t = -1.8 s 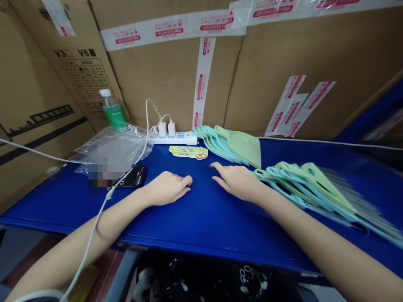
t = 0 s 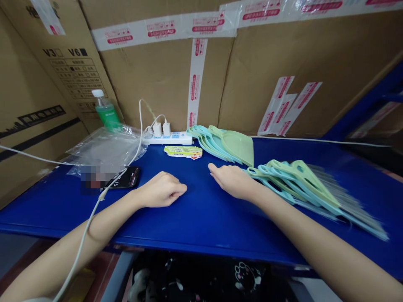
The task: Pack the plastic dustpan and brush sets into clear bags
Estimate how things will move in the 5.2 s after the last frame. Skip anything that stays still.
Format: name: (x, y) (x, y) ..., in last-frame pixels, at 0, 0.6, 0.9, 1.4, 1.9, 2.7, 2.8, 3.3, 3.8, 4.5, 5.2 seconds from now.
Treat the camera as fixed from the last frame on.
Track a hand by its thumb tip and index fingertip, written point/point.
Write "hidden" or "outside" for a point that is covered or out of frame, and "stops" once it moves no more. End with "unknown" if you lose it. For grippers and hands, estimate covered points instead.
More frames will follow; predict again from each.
left hand: (176, 191)/(171, 199) (191, 195)/(178, 200) (191, 195)/(177, 200) (190, 195)/(177, 199) (191, 195)/(178, 200) (190, 195)/(178, 199) (191, 195)/(179, 199) (191, 194)/(179, 199) (190, 193)/(178, 199) stops
right hand: (212, 173)/(211, 174) (211, 177)/(216, 182) (211, 174)/(216, 179) stops

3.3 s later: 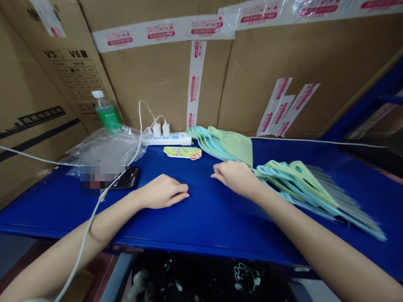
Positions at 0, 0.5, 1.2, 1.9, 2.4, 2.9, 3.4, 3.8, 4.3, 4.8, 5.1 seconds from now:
left hand: (190, 195)/(178, 200) (190, 194)/(177, 200) (187, 192)/(176, 198) (187, 192)/(177, 198) (187, 192)/(177, 198) (187, 192)/(178, 198) (187, 192)/(177, 198) (187, 192)/(177, 198) (187, 192)/(178, 198) (184, 179)/(172, 187) (177, 173)/(183, 176)
right hand: (213, 174)/(219, 180) (210, 170)/(219, 180) (211, 173)/(219, 180) (212, 175)/(218, 180) (212, 173)/(217, 179) (214, 174)/(217, 179) (213, 175)/(218, 180) (213, 174)/(218, 179) (213, 175)/(218, 180) (206, 171)/(214, 181) (204, 171)/(212, 181)

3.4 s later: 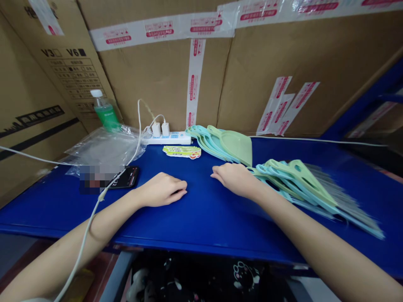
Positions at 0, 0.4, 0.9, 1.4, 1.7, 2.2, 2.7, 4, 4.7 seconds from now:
green plastic dustpan: (236, 144) (236, 144) (236, 144) (236, 144) (236, 144) (236, 144) (240, 139) (215, 153) (200, 187)
green hand brush with grey bristles: (312, 182) (312, 182) (312, 182) (312, 182) (312, 182) (312, 182) (312, 182) hidden (321, 181)
left hand: (186, 191)/(176, 197) (186, 191)/(176, 198) (186, 191)/(177, 197) (183, 179)/(171, 186) (176, 172)/(182, 175) (180, 173)/(185, 175) (215, 162)/(222, 147) (219, 166)/(217, 169) (202, 211)/(201, 212)
right hand: (212, 174)/(217, 179) (213, 173)/(217, 178) (212, 174)/(218, 179) (205, 170)/(213, 180) (203, 170)/(211, 180) (211, 173)/(200, 173) (227, 156)/(222, 153) unknown

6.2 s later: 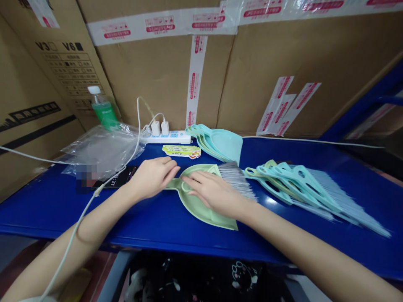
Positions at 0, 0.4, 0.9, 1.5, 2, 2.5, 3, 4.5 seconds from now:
green hand brush with grey bristles: (213, 178) (210, 183) (209, 196) (208, 199) (208, 199) (210, 200) (210, 200) (205, 201)
left hand: (179, 169)/(173, 176) (175, 167)/(171, 180) (176, 165)/(175, 180) (182, 174)/(178, 184) (184, 176)/(183, 187) (184, 181)/(187, 188) (183, 181)/(185, 188) (182, 187)/(180, 194)
right hand: (186, 191)/(180, 182) (179, 188)/(172, 179) (189, 192)/(179, 178) (191, 192)/(178, 177) (190, 193)/(176, 181) (192, 190)/(175, 182) (192, 191)/(175, 183) (194, 185)/(185, 172)

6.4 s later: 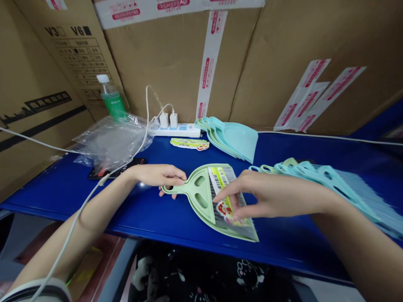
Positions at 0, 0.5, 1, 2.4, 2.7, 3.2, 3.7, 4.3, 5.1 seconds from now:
yellow-green printed label card: (227, 193) (228, 202) stops
left hand: (189, 186)/(180, 193) (189, 186)/(181, 193) (189, 185)/(181, 193) (190, 185)/(181, 192) (190, 185)/(181, 193) (191, 185)/(181, 192) (191, 185)/(182, 193) (171, 151)/(167, 159) (149, 143)/(148, 137)
right hand: (226, 211)/(212, 204) (225, 218)/(209, 175) (223, 215)/(211, 175) (221, 181)/(212, 165) (221, 182)/(211, 165) (221, 179)/(212, 165) (225, 166)/(221, 172) (229, 167)/(224, 173) (229, 168)/(224, 173)

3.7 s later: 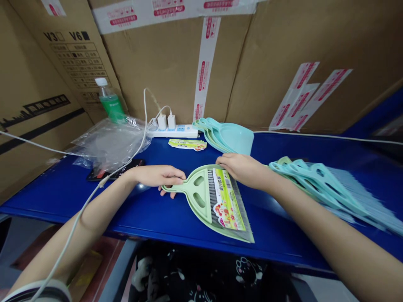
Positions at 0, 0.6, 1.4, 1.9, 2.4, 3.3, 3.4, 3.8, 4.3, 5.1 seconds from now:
green plastic dustpan: (215, 200) (215, 200) (215, 200) (215, 200) (215, 200) (236, 193) (240, 191) (238, 183) (241, 186) (233, 186)
green hand brush with grey bristles: (208, 195) (209, 196) (209, 196) (209, 196) (208, 196) (228, 190) (232, 188) (230, 179) (232, 183) (228, 182)
yellow-green printed label card: (227, 200) (227, 201) (227, 201) (227, 201) (229, 201) (251, 196) (256, 195) (251, 187) (253, 189) (244, 190)
clear plastic bag: (111, 143) (111, 143) (111, 143) (109, 142) (104, 146) (159, 162) (158, 163) (170, 180) (168, 184) (168, 188)
left hand: (189, 185)/(180, 192) (169, 152)/(165, 160) (147, 144)/(147, 139) (136, 145)/(139, 138) (133, 145)/(136, 142) (164, 182)/(171, 185) (164, 186)/(171, 189) (170, 212)/(173, 218) (185, 183)/(186, 193) (187, 184)/(186, 193)
right hand: (222, 165)/(218, 171) (226, 166)/(221, 173) (226, 167)/(221, 172) (225, 167)/(221, 172) (215, 165)/(216, 170) (229, 160)/(229, 168) (231, 157)/(232, 166) (240, 155)/(242, 159) (241, 156)/(244, 163) (230, 153)/(231, 162)

